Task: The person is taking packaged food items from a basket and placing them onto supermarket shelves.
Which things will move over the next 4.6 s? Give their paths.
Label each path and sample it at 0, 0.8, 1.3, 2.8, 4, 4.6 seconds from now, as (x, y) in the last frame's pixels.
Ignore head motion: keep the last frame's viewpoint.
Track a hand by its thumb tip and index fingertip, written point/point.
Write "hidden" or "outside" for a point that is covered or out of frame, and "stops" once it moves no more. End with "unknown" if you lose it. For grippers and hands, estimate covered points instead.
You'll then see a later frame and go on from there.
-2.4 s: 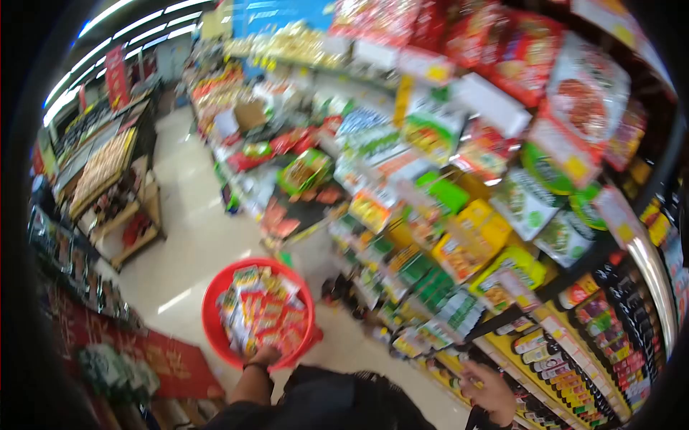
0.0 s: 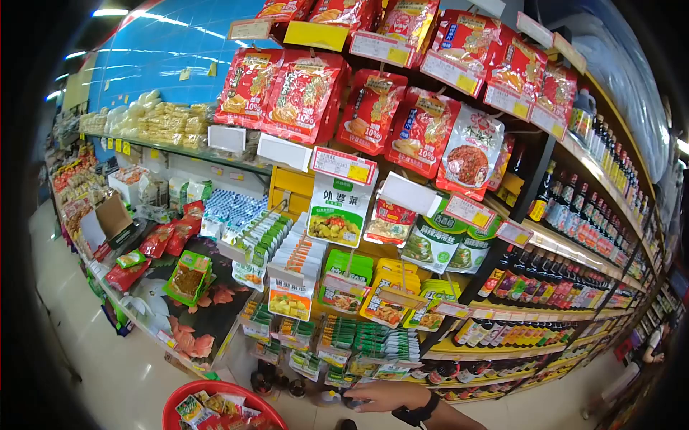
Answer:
red and yellow pickled mustard packet: hidden (325, 401) (314, 394) (555, 209) (523, 167) (496, 164)

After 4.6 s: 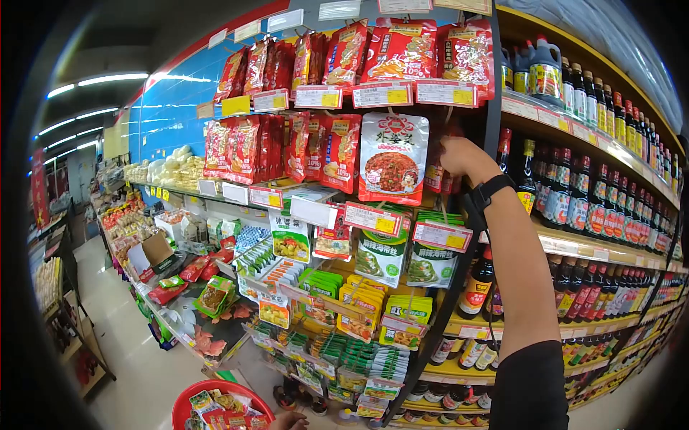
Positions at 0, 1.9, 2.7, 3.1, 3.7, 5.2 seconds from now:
red and yellow pickled mustard packet: hidden hidden outside (252, 427) (309, 390) (451, 153)

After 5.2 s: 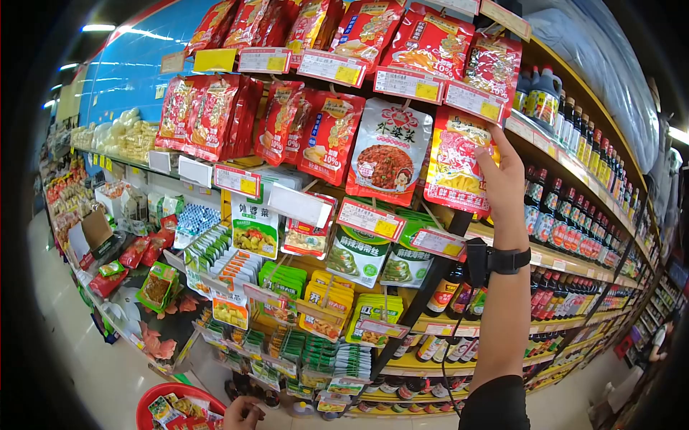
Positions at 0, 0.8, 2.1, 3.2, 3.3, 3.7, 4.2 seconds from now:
red and yellow pickled mustard packet: (461, 161) (439, 166) hidden hidden hidden hidden hidden
left hand: (257, 408)/(258, 404) (261, 407)/(261, 402) (234, 428)/(234, 427) outside outside outside outside
right hand: (479, 149)/(488, 128) (458, 151)/(450, 131) (482, 196)/(480, 171) (430, 409)/(427, 403) outside outside outside

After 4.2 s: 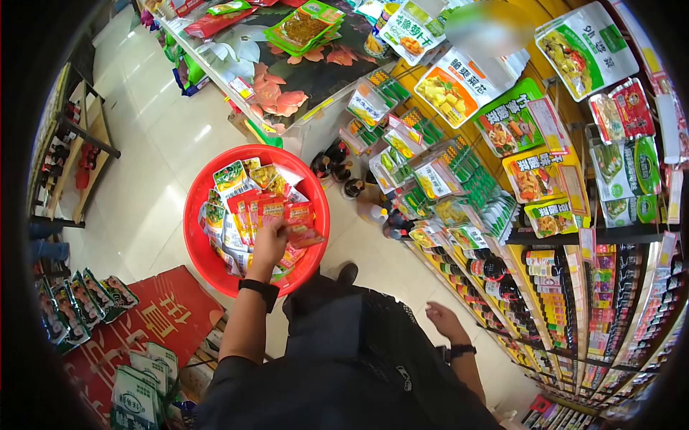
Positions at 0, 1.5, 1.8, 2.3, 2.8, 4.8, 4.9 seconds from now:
red and yellow pickled mustard packet: (300, 235) (560, 251) (656, 280) hidden hidden (674, 166) (674, 166)
left hand: (288, 230)/(287, 227) (385, 235)/(388, 234) (387, 246)/(390, 244) (397, 255)/(399, 255) (395, 269)/(397, 264) (390, 257)/(394, 248) (390, 257)/(394, 248)
right hand: (428, 313)/(429, 304) (592, 289)/(611, 270) unknown

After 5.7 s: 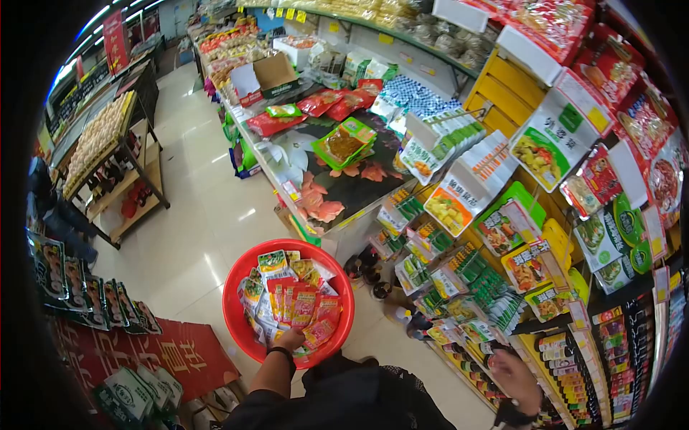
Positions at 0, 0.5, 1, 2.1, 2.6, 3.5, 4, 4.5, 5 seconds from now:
red and yellow pickled mustard packet: (303, 306) (303, 306) (303, 306) (305, 308) (328, 312) (453, 333) (540, 351) (651, 339) hidden
left hand: (303, 337)/(302, 337) (294, 331)/(286, 326) (297, 334)/(292, 327) (315, 343)/(312, 338) (341, 340)/(337, 334) (433, 330)/(436, 330) (471, 352)/(474, 354) (447, 349)/(450, 351) (441, 359)/(444, 358)
right hand: (493, 375)/(497, 357) (444, 410)/(444, 407) (438, 399)/(439, 394) (440, 405)/(441, 401) (435, 414)/(437, 409) (454, 355)/(448, 349) (540, 366)/(539, 357) unknown

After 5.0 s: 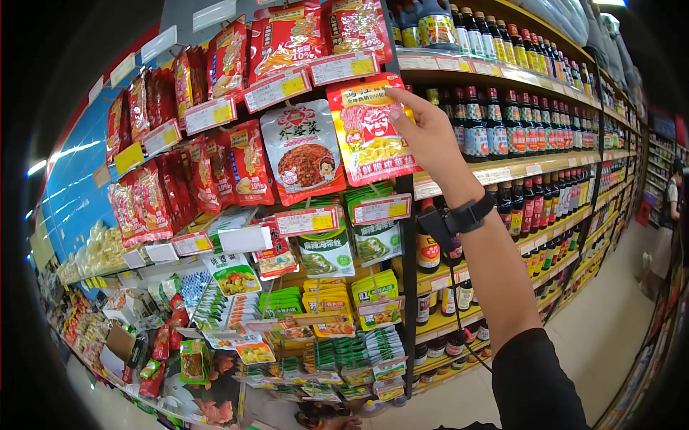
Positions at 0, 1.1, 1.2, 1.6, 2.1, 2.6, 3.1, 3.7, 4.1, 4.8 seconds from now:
red and yellow pickled mustard packet: (374, 129) (361, 130) (361, 130) (355, 134) (358, 133) (358, 133) (358, 133) hidden hidden hidden
left hand: (353, 424)/(356, 421) (356, 428)/(358, 422) (356, 428)/(358, 421) (354, 426)/(355, 420) outside outside outside outside outside outside
right hand: (392, 113)/(389, 97) (375, 126)/(364, 114) (373, 128)/(366, 121) (370, 134)/(366, 130) (381, 143)/(374, 128) (404, 211)/(410, 201) (399, 216)/(411, 195) (402, 223)/(415, 186) (405, 226)/(419, 187) (392, 230)/(405, 201)

